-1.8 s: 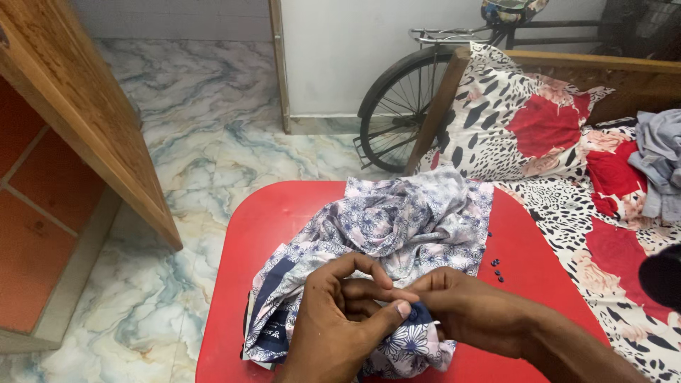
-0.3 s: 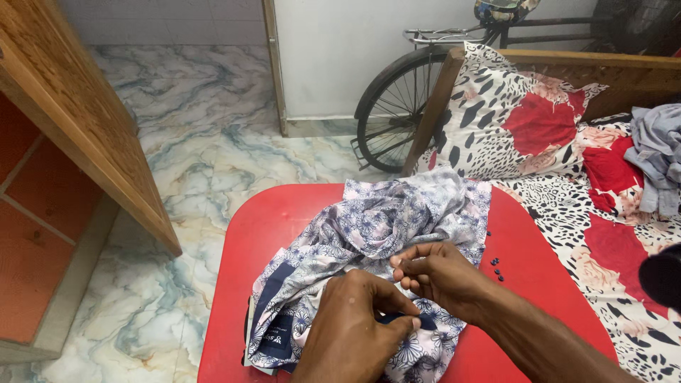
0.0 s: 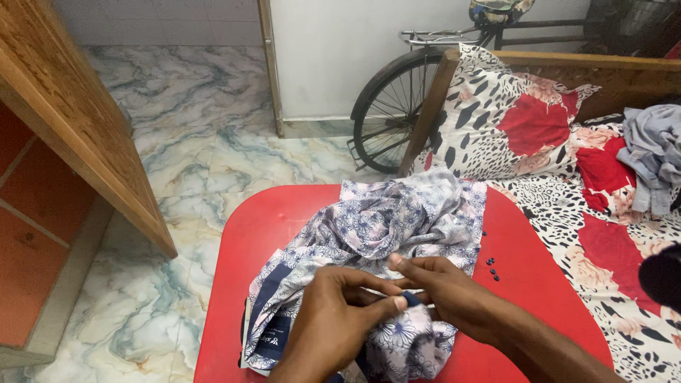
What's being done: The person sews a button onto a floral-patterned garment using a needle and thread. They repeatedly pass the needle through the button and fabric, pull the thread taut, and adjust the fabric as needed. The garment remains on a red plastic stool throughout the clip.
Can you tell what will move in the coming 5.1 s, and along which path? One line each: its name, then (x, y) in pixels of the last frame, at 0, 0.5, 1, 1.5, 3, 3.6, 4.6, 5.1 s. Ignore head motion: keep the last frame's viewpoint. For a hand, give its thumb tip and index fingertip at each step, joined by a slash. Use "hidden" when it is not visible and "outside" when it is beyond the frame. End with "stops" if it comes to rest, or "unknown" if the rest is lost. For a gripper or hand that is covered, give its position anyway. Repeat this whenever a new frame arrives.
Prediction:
floral-patterned shirt: (365, 255) (368, 251) (373, 268) (390, 264) (409, 259) (398, 252) stops
sewing needle with thread: (396, 270) (404, 282) (414, 298) (437, 305) (428, 266) (416, 270) (415, 263) (415, 261)
left hand: (399, 306)/(393, 299) (400, 286)/(400, 265) (399, 278)/(410, 293) (401, 298)/(395, 305) (411, 262)/(355, 232) (403, 268)/(347, 232) (401, 255)/(348, 228) (409, 254)/(358, 226)
right hand: (396, 261)/(398, 289) (420, 297)/(416, 297) (436, 317)/(423, 294) (450, 316)/(445, 296) (444, 274)/(435, 258) (428, 276)/(421, 272) (425, 269)/(415, 267) (426, 267)/(420, 264)

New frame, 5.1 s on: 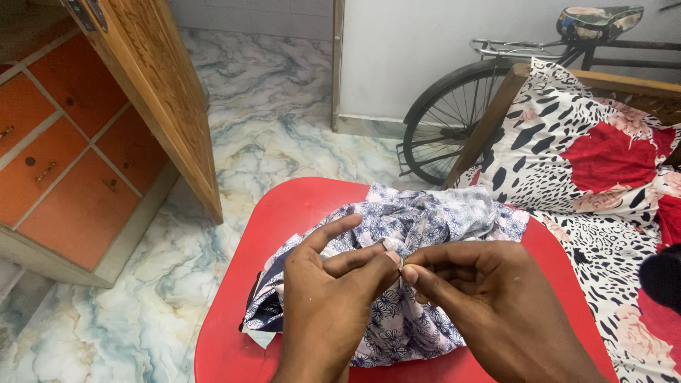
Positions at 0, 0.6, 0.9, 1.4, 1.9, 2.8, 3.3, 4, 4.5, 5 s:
floral-patterned shirt: (385, 255) (384, 253) (384, 251) (382, 270) (382, 274) (387, 271) (383, 267) (385, 265) (380, 263) (377, 258)
sewing needle with thread: (401, 268) (397, 266) (400, 262) (390, 241) (390, 252) (405, 251) (406, 245) (403, 244) (406, 264) (401, 282)
left hand: (391, 258)/(356, 224) (381, 249)/(379, 230) (384, 247)/(382, 235) (385, 261)/(380, 219) (385, 261)/(358, 209) (392, 257)/(381, 226) (382, 250)/(368, 228) (393, 278)/(378, 240) (405, 270)/(378, 238) (394, 260)/(364, 241)
right hand: (409, 276)/(408, 273) (408, 275)/(404, 269) (410, 271)/(415, 255) (408, 247)/(384, 237) (399, 253)/(396, 248) (419, 249)/(413, 259) (426, 245)/(425, 253) (401, 240)/(411, 254) (409, 268)/(410, 278) (404, 286)/(406, 289)

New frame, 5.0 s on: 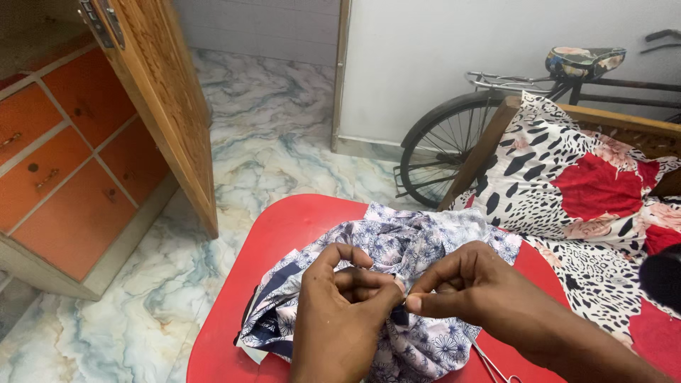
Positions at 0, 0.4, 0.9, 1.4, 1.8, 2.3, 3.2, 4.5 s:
sewing needle with thread: (404, 300) (420, 294) (411, 294) (403, 295) (405, 290) (403, 286) (403, 241) (384, 303)
small dark button: (393, 277) (411, 288) (393, 273) hidden hidden hidden hidden hidden
left hand: (400, 277)/(371, 257) (413, 298)/(391, 287) (402, 270)/(369, 263) (392, 267)/(367, 270) (401, 281)/(375, 271) (402, 262)/(377, 246) (410, 336)/(401, 322) (411, 344)/(374, 284)
right hand: (408, 304)/(409, 307) (422, 287)/(426, 299) (416, 301)/(425, 307) (414, 308)/(419, 294) (411, 296)/(409, 295) (406, 293)/(410, 292) (406, 239)/(402, 255) (387, 305)/(413, 327)

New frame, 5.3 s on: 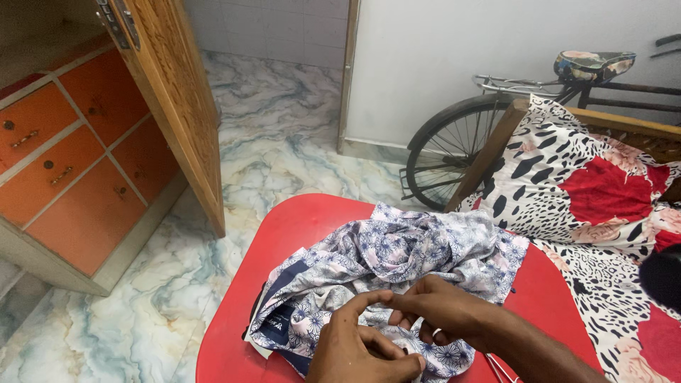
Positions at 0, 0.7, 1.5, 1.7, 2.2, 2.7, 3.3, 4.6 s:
sewing needle with thread: (388, 303) (389, 284) (390, 296) (386, 287) (409, 247) (384, 321) (390, 257) (403, 253)
left hand: (415, 363)/(384, 301) (415, 378)/(389, 304) (415, 379)/(388, 310) (413, 373)/(385, 307) (412, 353)/(384, 297) (409, 342)/(377, 275) (410, 342)/(382, 280) (387, 313)/(384, 319)
right hand: (389, 297)/(402, 327) (392, 283)/(395, 296) (391, 299)/(397, 307) (390, 285)/(393, 289) (409, 245)/(419, 254) (385, 320)/(397, 333) (396, 250)/(394, 259) (413, 248)/(409, 258)

